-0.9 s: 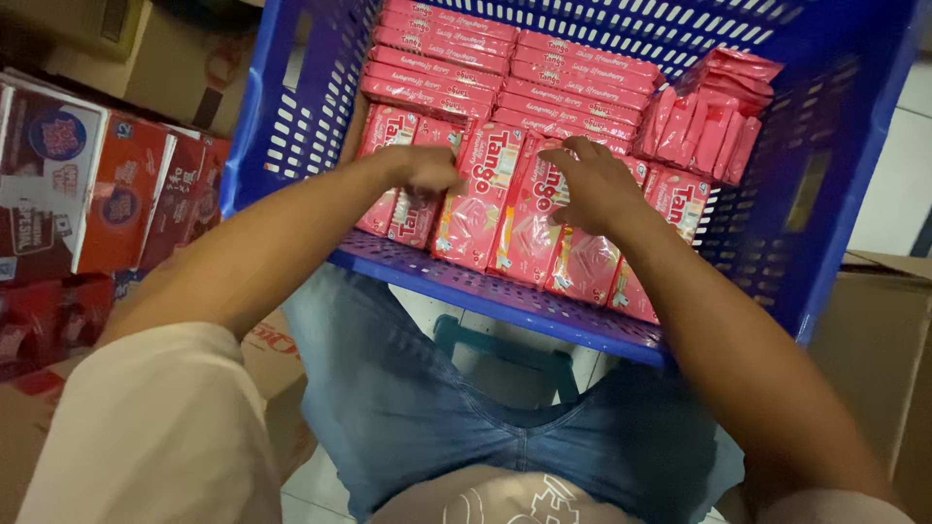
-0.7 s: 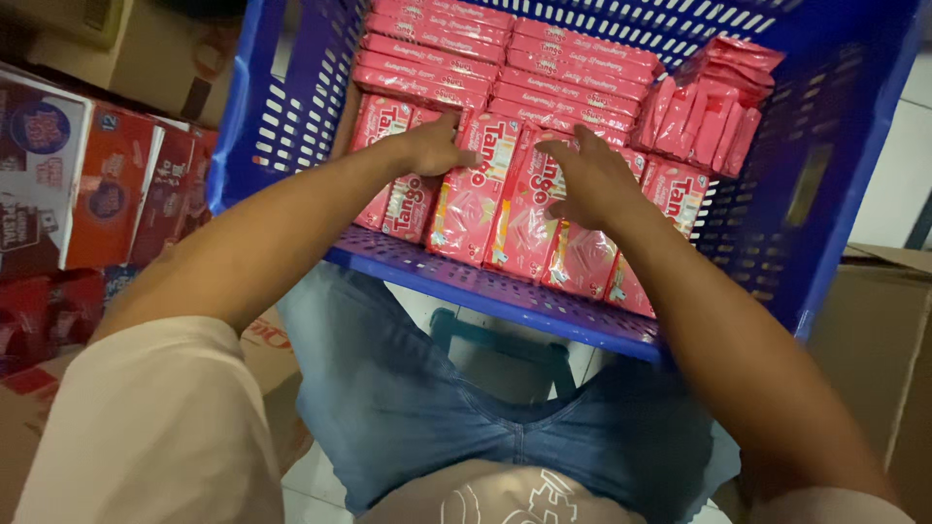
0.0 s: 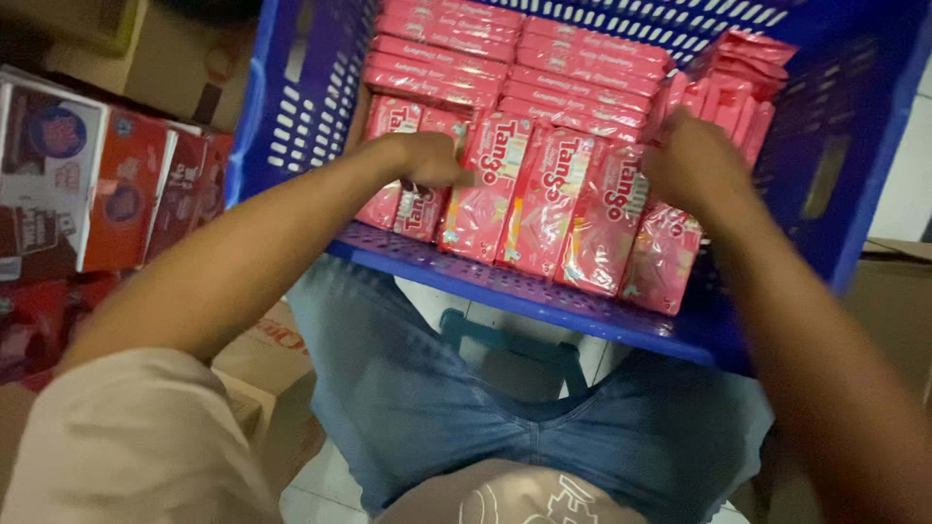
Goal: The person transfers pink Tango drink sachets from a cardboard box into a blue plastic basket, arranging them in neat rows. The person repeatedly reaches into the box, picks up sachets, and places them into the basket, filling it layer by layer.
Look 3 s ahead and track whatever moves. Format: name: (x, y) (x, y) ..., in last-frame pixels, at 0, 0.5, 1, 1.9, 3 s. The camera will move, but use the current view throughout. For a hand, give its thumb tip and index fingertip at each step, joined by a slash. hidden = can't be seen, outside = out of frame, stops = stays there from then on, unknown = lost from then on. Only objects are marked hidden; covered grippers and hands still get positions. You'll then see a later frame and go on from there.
empty brown cardboard box: (885, 335) (885, 335) (885, 335) outside outside
bunch of pink Tango packs: (571, 208) (575, 212) (576, 213) (651, 239) (651, 239)
left hand: (475, 191)/(445, 193) (486, 240)/(449, 186) (457, 230)/(440, 203) (846, 502)/(895, 489) (820, 455)/(827, 428)
right hand: (638, 173)/(654, 153) (641, 240)/(702, 229) (643, 213)/(709, 192) outside outside

